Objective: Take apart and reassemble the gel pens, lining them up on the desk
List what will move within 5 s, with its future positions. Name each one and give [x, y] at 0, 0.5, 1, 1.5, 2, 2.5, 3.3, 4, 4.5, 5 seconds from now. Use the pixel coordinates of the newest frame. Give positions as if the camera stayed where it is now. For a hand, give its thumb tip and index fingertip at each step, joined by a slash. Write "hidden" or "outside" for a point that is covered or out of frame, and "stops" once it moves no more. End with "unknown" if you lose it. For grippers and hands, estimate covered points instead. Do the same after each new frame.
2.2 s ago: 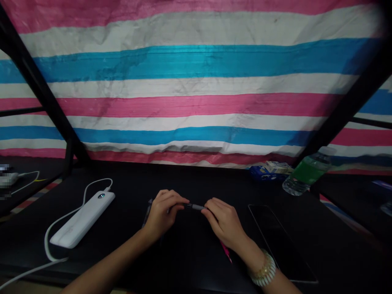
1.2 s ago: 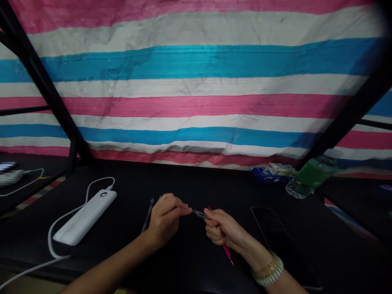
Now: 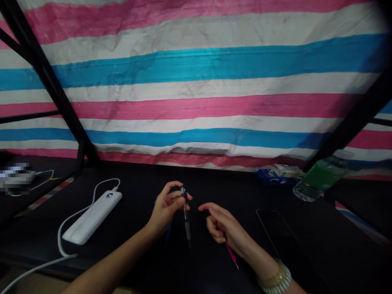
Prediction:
black gel pen with grey grip: [186, 217] [184, 215] [182, 218] [178, 215] [178, 224] [176, 234] stops
pink gel pen: [230, 250] [230, 250] [230, 250] [230, 250] [230, 250] [220, 211] [200, 209] [197, 216] [196, 212] [196, 212]
left hand: [187, 198]/[182, 186] [185, 195]/[180, 185] [187, 198]/[182, 188] [184, 193]/[180, 184] [184, 202]/[187, 191] [186, 203]/[189, 188] [188, 202]/[192, 201] [192, 213]/[190, 216] [191, 210]/[188, 212] [189, 209]/[186, 211]
right hand: [208, 206]/[200, 211] [209, 204]/[203, 210] [208, 205]/[203, 209] [211, 204]/[205, 207] [211, 210]/[220, 219] [216, 202]/[215, 208] [212, 212]/[209, 217] [212, 213]/[208, 219] [208, 206]/[208, 220] [206, 210]/[204, 209]

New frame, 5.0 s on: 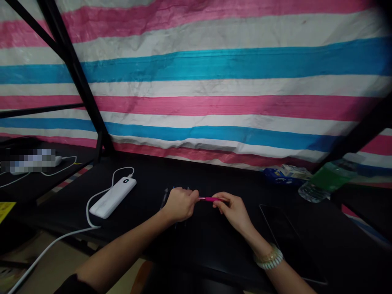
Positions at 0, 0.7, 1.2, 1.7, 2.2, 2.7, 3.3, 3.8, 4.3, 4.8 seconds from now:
pink gel pen: [205, 198] [206, 198] [207, 199] [210, 197] [216, 194] [222, 194] [215, 192] [210, 191] [208, 193] [207, 193]
left hand: [197, 198]/[193, 200] [197, 196]/[194, 199] [199, 199]/[196, 198] [198, 196]/[200, 194] [194, 189]/[197, 188] [193, 188]/[196, 187] [195, 191]/[198, 190] [196, 191]/[200, 190] [198, 194]/[201, 191] [198, 194]/[200, 192]
right hand: [212, 199]/[211, 199] [214, 195]/[215, 200] [214, 196]/[215, 203] [221, 200]/[221, 198] [230, 199]/[231, 197] [236, 198]/[238, 197] [232, 198]/[234, 198] [219, 194]/[218, 193] stops

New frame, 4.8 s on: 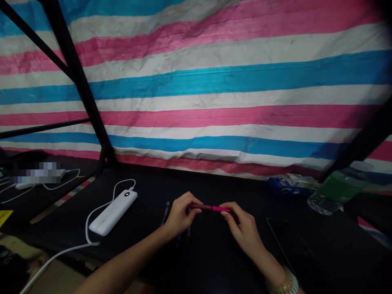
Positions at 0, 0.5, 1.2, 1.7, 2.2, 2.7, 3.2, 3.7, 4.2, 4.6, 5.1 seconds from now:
pink gel pen: [209, 207] [211, 210] [208, 207] [209, 208] [209, 212] [208, 215] [206, 208] [199, 219] [199, 216] [199, 209] [196, 217]
left hand: [201, 208]/[203, 206] [203, 210]/[202, 209] [199, 207]/[199, 206] [199, 209]/[202, 206] [200, 208]/[205, 209] [194, 208]/[206, 209] [198, 197]/[193, 179] [201, 201]/[198, 191] [203, 199]/[199, 188] [204, 192]/[200, 184] [198, 204]/[199, 194]
right hand: [224, 210]/[220, 209] [224, 211]/[220, 213] [225, 209]/[222, 207] [223, 210]/[221, 213] [221, 212]/[221, 220] [217, 211]/[227, 229] [214, 213]/[213, 233] [226, 203]/[218, 209] [230, 200]/[225, 205] stops

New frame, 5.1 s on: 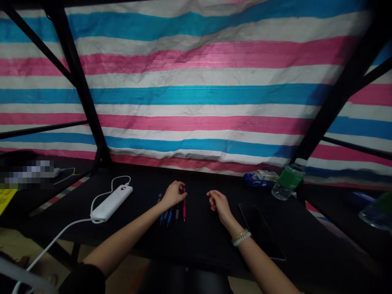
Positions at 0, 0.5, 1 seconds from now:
blue gel pen: [170, 215] [170, 215] [179, 209]
left hand: [186, 194]/[187, 186] [165, 214]/[169, 194] [187, 229]/[188, 203]
right hand: [210, 190]/[208, 195] [194, 208]/[189, 199] [194, 218]/[186, 211]

